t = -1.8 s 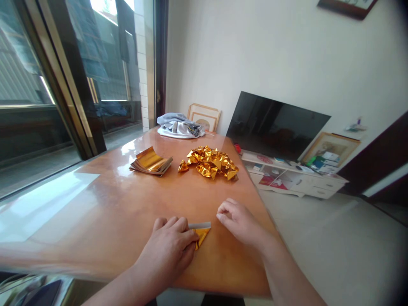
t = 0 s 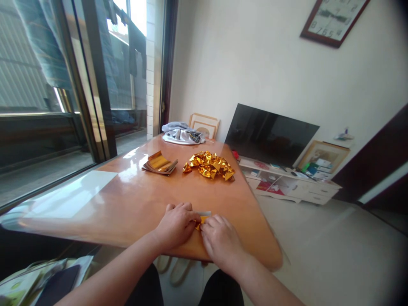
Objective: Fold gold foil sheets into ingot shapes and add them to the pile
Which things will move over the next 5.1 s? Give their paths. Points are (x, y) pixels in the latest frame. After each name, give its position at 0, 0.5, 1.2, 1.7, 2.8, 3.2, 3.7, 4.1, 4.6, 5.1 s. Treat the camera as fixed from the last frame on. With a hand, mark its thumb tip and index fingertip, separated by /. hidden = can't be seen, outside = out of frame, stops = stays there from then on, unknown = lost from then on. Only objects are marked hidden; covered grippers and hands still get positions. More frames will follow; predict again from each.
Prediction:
gold foil sheet folded into an ingot: (201, 221) (202, 221) (200, 221) (200, 223) (200, 224) (197, 235) (194, 299) outside outside outside
left hand: (195, 221)/(199, 225) (194, 219)/(195, 217) (196, 216)/(194, 213) (193, 219)/(195, 217) unknown
right hand: (204, 231)/(202, 233) (195, 244)/(198, 233) (197, 234)/(198, 231) (194, 239)/(197, 230) (202, 238)/(197, 232) (219, 240)/(209, 234) outside/(189, 286) outside (211, 304)/(196, 302) outside

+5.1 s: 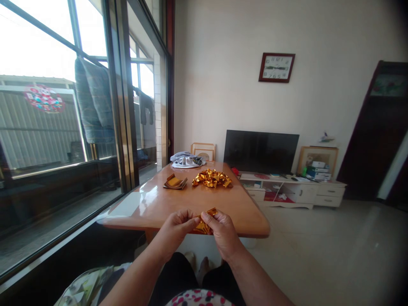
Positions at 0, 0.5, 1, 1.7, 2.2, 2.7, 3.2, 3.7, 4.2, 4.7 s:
gold foil sheet folded into an ingot: (205, 224) (204, 218) (203, 219) (198, 228) (201, 233) (200, 233) (202, 229) (201, 227) stops
left hand: (202, 219)/(198, 224) (191, 211)/(194, 211) (194, 214)/(195, 222) (195, 220)/(192, 227) (197, 219)/(193, 229) (193, 211)/(193, 217) (198, 217)/(199, 217) (198, 216)/(198, 218) (198, 217)/(196, 219) (200, 216)/(196, 221)
right hand: (205, 214)/(204, 221) (210, 210)/(209, 215) (215, 209)/(210, 215) (203, 219)/(201, 217) (200, 226)/(201, 231) (201, 223)/(203, 229) (202, 219)/(202, 226) (202, 219)/(202, 226) (201, 220)/(201, 227) (200, 222)/(201, 229)

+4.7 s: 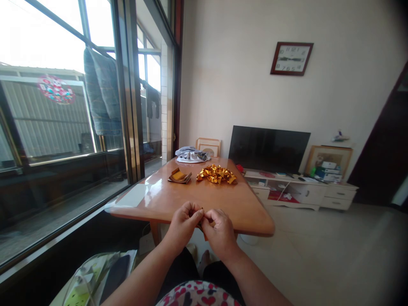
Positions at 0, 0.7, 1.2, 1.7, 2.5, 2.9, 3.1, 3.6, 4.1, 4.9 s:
gold foil sheet folded into an ingot: (202, 223) (201, 228) (201, 233) (204, 234) (202, 226) (203, 226) (203, 233) (200, 234) (202, 217) (206, 215)
left hand: (204, 211)/(200, 215) (200, 211)/(201, 213) (202, 213)/(199, 221) (205, 214)/(200, 218) (200, 213)/(199, 210) (205, 224)/(202, 227) (207, 229)/(203, 230) (209, 223)/(203, 228) (204, 212)/(201, 215) (206, 214)/(205, 214)
right hand: (204, 217)/(204, 224) (204, 218)/(204, 222) (202, 221)/(203, 227) (202, 219)/(204, 224) (209, 222)/(210, 229) (210, 219)/(211, 224) (209, 224)/(211, 229) (209, 215)/(208, 221) (211, 214)/(206, 213) (212, 211)/(210, 212)

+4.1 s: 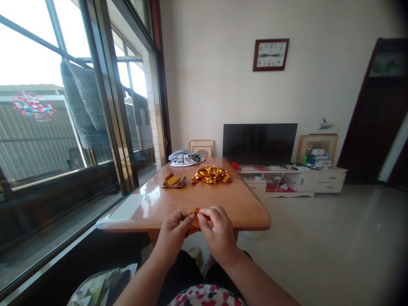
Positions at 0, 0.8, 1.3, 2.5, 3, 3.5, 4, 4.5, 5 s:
gold foil sheet folded into an ingot: (196, 221) (199, 218) (201, 218) (203, 227) (205, 231) (206, 228) (214, 220) (205, 222) (206, 220)
left hand: (196, 215)/(194, 219) (199, 218)/(198, 217) (200, 218)/(199, 216) (204, 218)/(204, 221) (207, 221)/(206, 223) (206, 222)/(206, 226) (206, 229)/(210, 220) (200, 222)/(201, 225) (194, 224)/(200, 221)
right hand: (204, 217)/(199, 216) (205, 214)/(203, 214) (203, 214)/(203, 215) (204, 216)/(205, 214) (208, 213)/(208, 220) (210, 211)/(209, 217) (220, 204)/(219, 210) (214, 209)/(212, 213) (216, 206)/(214, 210)

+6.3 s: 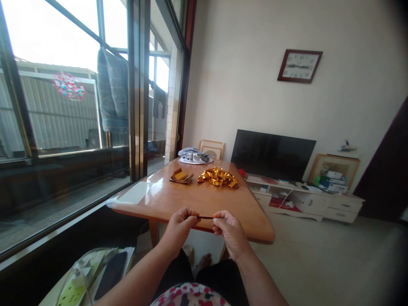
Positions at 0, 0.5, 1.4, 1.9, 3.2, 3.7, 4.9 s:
gold foil sheet folded into an ingot: (205, 218) (204, 218) (203, 215) (202, 216) (202, 217) (200, 218) (198, 214)
right hand: (215, 220)/(215, 217) (213, 223)/(210, 219) (211, 221)/(208, 211) (211, 221)/(207, 212) (211, 223)/(206, 217) stops

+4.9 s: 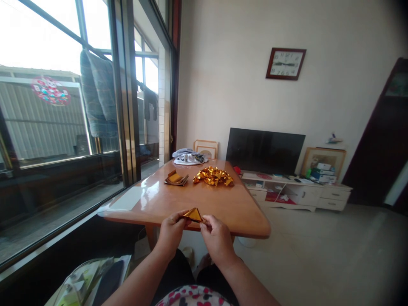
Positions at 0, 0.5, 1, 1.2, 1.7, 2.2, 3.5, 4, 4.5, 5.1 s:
gold foil sheet folded into an ingot: (193, 216) (193, 217) (198, 220) (199, 220) (200, 221) (200, 221) (198, 187) (197, 176) stops
left hand: (188, 219)/(191, 212) (190, 219)/(191, 212) (194, 220)/(192, 218) (193, 223)/(193, 220) (192, 221)/(193, 223) (190, 217)/(189, 224) (194, 187)/(192, 190) (195, 178)/(192, 179) unknown
right hand: (204, 225)/(201, 220) (205, 222)/(202, 225) (210, 220)/(209, 226) (210, 220)/(208, 226) (211, 220)/(210, 227) (213, 213)/(210, 224) (214, 194)/(214, 200) (211, 187)/(211, 192) stops

